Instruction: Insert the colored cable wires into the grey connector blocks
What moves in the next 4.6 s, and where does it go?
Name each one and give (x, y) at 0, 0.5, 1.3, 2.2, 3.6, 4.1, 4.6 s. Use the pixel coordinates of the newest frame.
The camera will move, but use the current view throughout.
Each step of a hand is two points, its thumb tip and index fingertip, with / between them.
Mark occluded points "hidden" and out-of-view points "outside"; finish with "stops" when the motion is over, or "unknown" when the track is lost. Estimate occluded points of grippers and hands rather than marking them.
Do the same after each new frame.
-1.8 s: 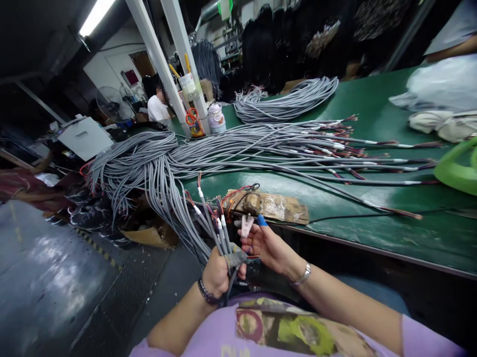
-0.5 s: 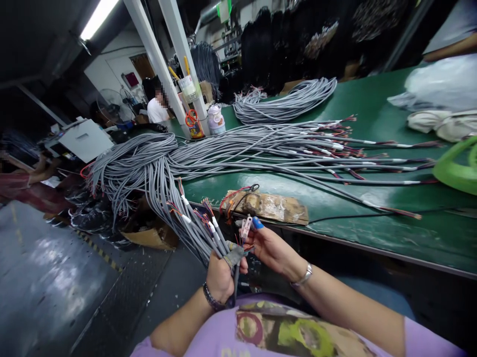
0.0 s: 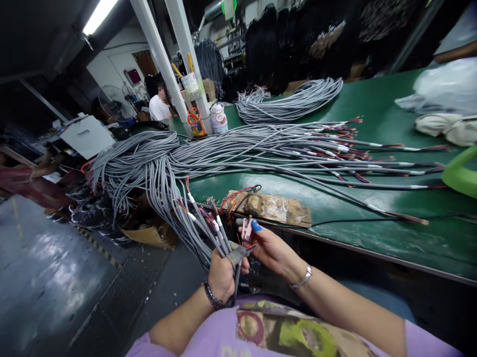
bunch of grey cables with colored wire ends: (209, 239) (203, 243) (207, 243) (214, 247) (200, 248) (204, 247) (205, 248)
left hand: (244, 246)/(243, 254) (241, 250)/(240, 259) (245, 248)/(244, 257) (251, 258)/(250, 268) (234, 257)/(234, 266) (240, 257)/(241, 266) (241, 254)/(241, 263)
right hand: (251, 221)/(243, 226) (250, 221)/(245, 227) (252, 216)/(243, 224) (250, 257)/(246, 259) (237, 253)/(244, 261) (236, 253)/(234, 256) (241, 249)/(246, 256)

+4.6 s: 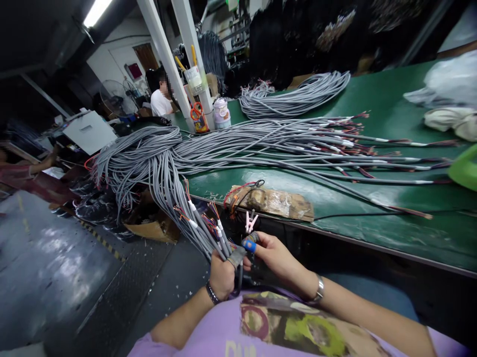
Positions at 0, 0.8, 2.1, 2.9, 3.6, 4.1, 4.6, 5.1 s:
left hand: (245, 246)/(244, 255) (244, 246)/(243, 252) (245, 247)/(243, 253) (251, 238)/(250, 247) (245, 238)/(246, 248) (245, 237)/(246, 245) (242, 241)/(241, 250) (244, 236)/(245, 245)
right hand: (245, 241)/(249, 249) (248, 239)/(248, 246) (249, 237)/(254, 244) (256, 214)/(242, 222) (255, 215)/(249, 221) (252, 210)/(246, 217) (255, 214)/(247, 220) (253, 214)/(247, 218)

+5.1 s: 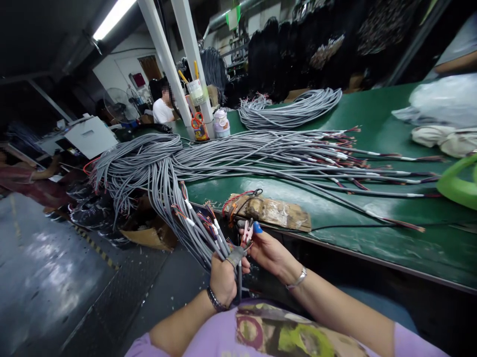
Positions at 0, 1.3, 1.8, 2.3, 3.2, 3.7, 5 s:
left hand: (241, 245)/(243, 255) (246, 259)/(246, 272) (246, 245)/(249, 254) (246, 248)/(247, 260) (241, 256)/(243, 269) (247, 246)/(248, 259) (243, 246)/(243, 255)
right hand: (251, 223)/(245, 227) (248, 246)/(255, 252) (255, 222)/(244, 237) (258, 224)/(243, 239) (247, 253)/(251, 259) (253, 223)/(247, 235) (250, 222)/(245, 228)

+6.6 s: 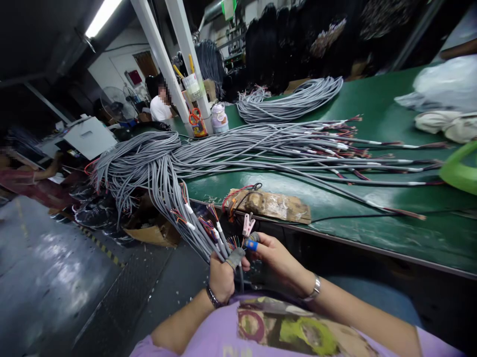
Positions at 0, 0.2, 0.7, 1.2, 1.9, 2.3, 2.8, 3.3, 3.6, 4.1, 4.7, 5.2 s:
bunch of grey cables with colored wire ends: (207, 243) (204, 242) (209, 238) (207, 240) (210, 241) (205, 242) (206, 240) (209, 240) (204, 242) (209, 250) (206, 264) (212, 248)
left hand: (242, 247)/(241, 254) (239, 245)/(241, 254) (243, 238)/(245, 249) (241, 243)/(242, 252) (243, 239)/(245, 249) (240, 244)/(238, 251) (240, 238)/(241, 246) (242, 239)/(243, 248) (239, 245)/(239, 251) (243, 255)/(248, 257) (235, 273)/(241, 271) (247, 258)/(249, 253)
right hand: (246, 244)/(251, 251) (253, 229)/(251, 238) (253, 214)/(245, 226) (256, 214)/(245, 224) (251, 217)/(245, 220) (255, 218)/(249, 224) (254, 216)/(245, 223) (252, 215)/(245, 221) (259, 218)/(254, 227) (261, 261)/(252, 257) (266, 274)/(256, 267) (245, 277)/(246, 281)

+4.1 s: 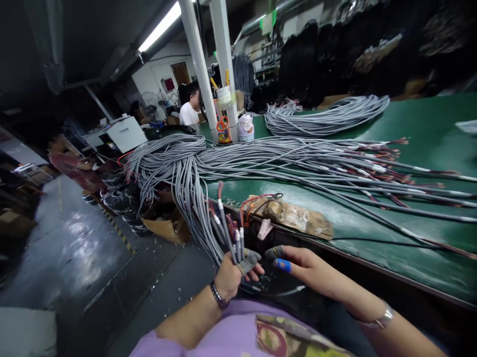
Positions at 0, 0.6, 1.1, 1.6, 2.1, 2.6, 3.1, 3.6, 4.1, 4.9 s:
bunch of grey cables with colored wire ends: (224, 245) (220, 256) (228, 243) (222, 237) (230, 240) (235, 239) (232, 243) (228, 240) stops
left hand: (257, 255)/(261, 260) (248, 269)/(254, 270) (261, 258)/(263, 255) (253, 249)/(253, 260) (257, 257)/(250, 255) (260, 261)/(253, 259) (257, 256)/(256, 272) (255, 250)/(253, 265) (259, 254)/(258, 269) (258, 252)/(257, 266)
right hand: (275, 263)/(266, 260) (280, 274)/(269, 269) (257, 275)/(257, 281) (257, 257)/(259, 266) (245, 247)/(247, 253) (249, 253)/(254, 255) (251, 248)/(256, 258) (258, 247)/(260, 255) (252, 242)/(253, 251) (257, 243)/(256, 253)

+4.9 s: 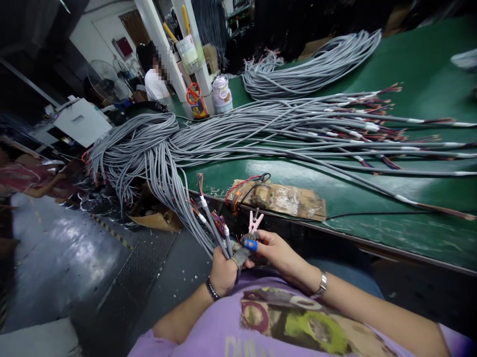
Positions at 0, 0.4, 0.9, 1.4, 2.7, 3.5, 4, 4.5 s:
bunch of grey cables with colored wire ends: (216, 236) (215, 234) (213, 235) (217, 236) (228, 228) (221, 227) (223, 228) (223, 235)
left hand: (248, 246)/(248, 260) (247, 243)/(248, 259) (247, 243)/(246, 258) (249, 245)/(249, 260) (261, 248)/(252, 253) (256, 243)/(249, 250) (257, 244)/(248, 252) (260, 248)/(255, 260)
right hand: (246, 240)/(246, 248) (251, 243)/(253, 245) (251, 238)/(259, 246) (249, 240)/(254, 246) (262, 210)/(245, 222) (259, 212)/(252, 223) (263, 211)/(250, 223) (253, 240)/(253, 245)

